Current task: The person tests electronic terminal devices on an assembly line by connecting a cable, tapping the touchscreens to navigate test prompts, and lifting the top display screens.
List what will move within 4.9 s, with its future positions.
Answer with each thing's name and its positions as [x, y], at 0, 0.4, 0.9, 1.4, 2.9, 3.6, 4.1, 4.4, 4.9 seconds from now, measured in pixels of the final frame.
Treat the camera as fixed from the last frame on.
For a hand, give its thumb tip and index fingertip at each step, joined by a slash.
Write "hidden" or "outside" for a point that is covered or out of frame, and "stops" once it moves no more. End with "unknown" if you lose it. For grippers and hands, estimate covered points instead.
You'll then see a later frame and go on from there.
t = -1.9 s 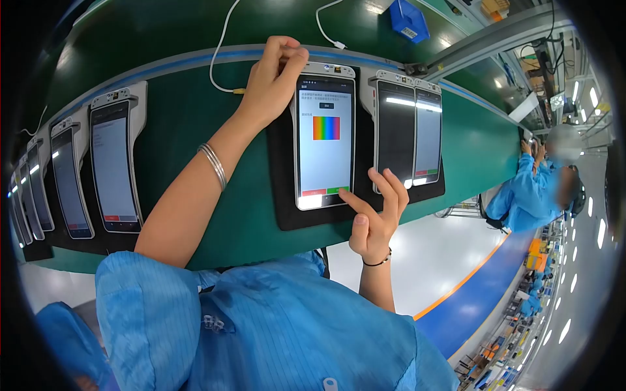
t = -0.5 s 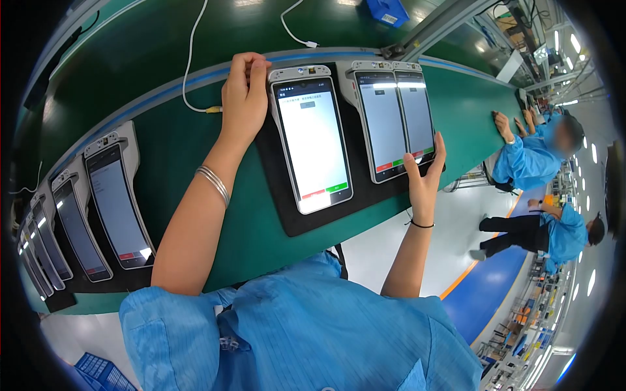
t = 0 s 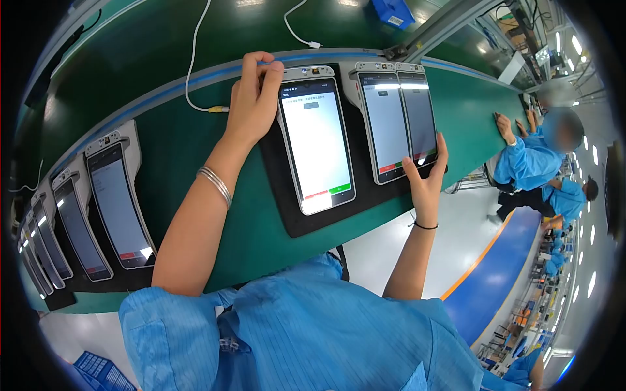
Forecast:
left hand: [280, 65]/[270, 64] [279, 64]/[264, 61] [274, 62]/[262, 59] [264, 61]/[265, 58] [256, 60]/[258, 60] [255, 61]/[257, 59] [253, 62]/[256, 59] [247, 61]/[256, 60] [236, 60]/[244, 59]
right hand: [404, 159]/[438, 136] [404, 160]/[439, 136] [404, 160]/[439, 136] [404, 161]/[442, 136] [340, 186]/[356, 135] [342, 185]/[352, 138] [340, 186]/[350, 139] [343, 186]/[354, 137] [325, 219]/[331, 194]

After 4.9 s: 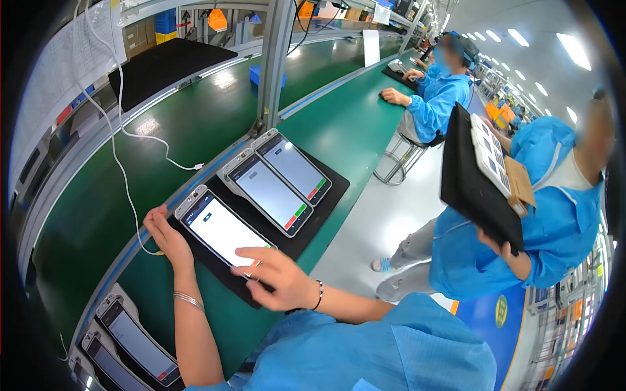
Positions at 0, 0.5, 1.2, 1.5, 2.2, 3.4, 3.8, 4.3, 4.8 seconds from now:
left hand: [154, 213]/[159, 208] [141, 218]/[147, 210] [138, 227]/[147, 221] [150, 227]/[151, 222] [182, 227]/[181, 221] [255, 259]/[263, 245] [263, 261]/[263, 252] [254, 260]/[257, 253] [255, 262]/[259, 255]
right hand: [254, 281]/[237, 266] [209, 294]/[189, 276] [218, 268]/[196, 248] [229, 284]/[200, 280] [329, 186]/[320, 177] [313, 210]/[299, 203] [315, 209]/[304, 194] [314, 209]/[307, 189] unknown

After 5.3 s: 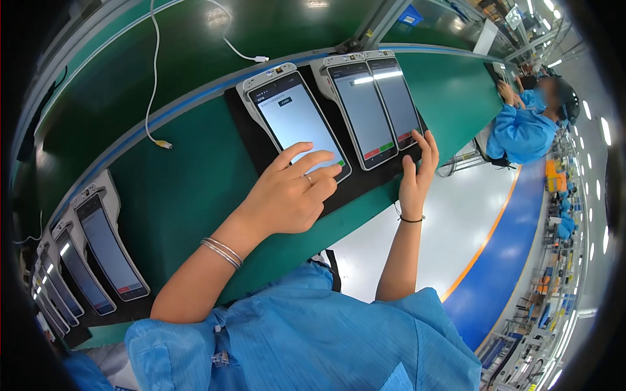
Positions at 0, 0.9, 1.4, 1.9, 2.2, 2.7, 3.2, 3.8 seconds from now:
left hand: [313, 194]/[324, 186] [320, 190]/[313, 195] [310, 190]/[315, 193] [310, 189]/[315, 190] [309, 192]/[317, 189] [321, 191]/[319, 190] [206, 120]/[212, 113] [168, 116]/[172, 110]
right hand: [408, 159]/[414, 134] [409, 161]/[399, 141] [405, 163]/[388, 146] [404, 161]/[388, 147] [406, 161]/[396, 141] [406, 162]/[404, 137] [307, 199]/[280, 181] [247, 152]/[233, 119]

